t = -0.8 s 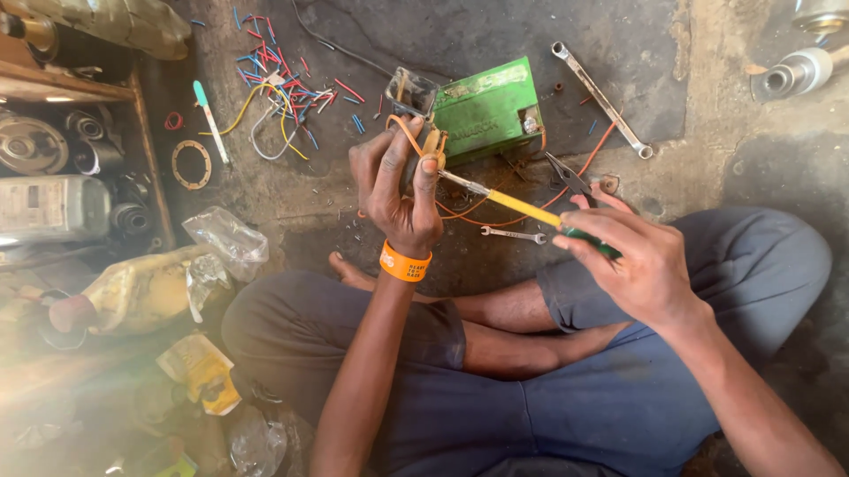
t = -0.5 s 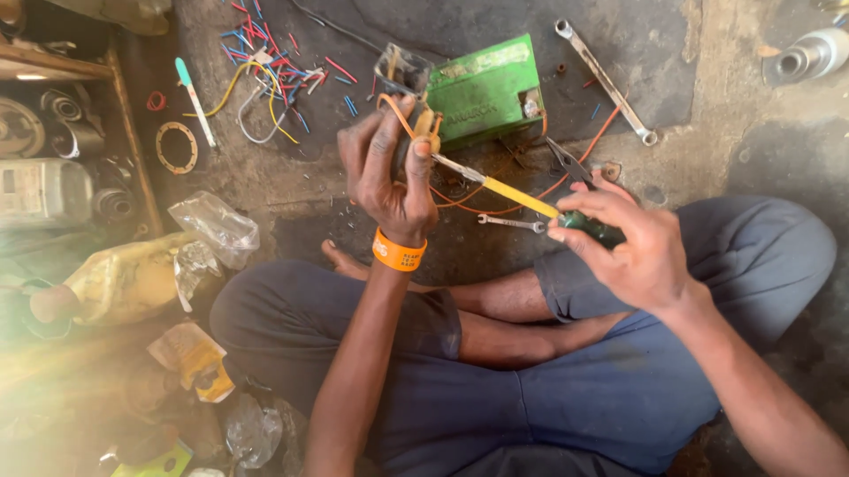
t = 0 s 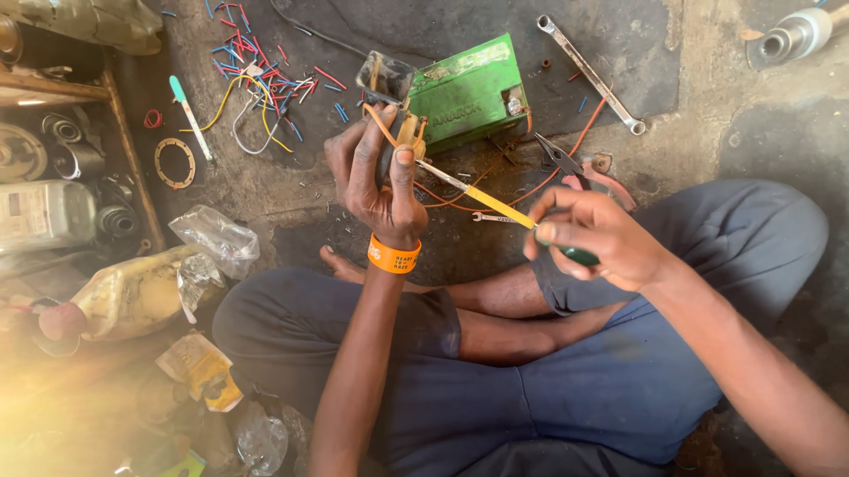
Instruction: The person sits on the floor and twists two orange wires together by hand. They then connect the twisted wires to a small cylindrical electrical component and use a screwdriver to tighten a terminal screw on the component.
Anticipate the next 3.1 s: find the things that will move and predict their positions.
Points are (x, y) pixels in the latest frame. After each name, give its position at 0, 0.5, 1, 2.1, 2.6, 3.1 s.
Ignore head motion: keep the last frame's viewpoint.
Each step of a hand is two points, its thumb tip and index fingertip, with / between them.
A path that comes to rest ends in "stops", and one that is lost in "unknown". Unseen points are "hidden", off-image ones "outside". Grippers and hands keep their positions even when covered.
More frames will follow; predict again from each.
right hand: (546, 237)/(539, 232) (541, 236)/(538, 217) (545, 226)/(520, 254) (554, 228)/(531, 230) (542, 256)/(527, 243) (544, 243)/(534, 220)

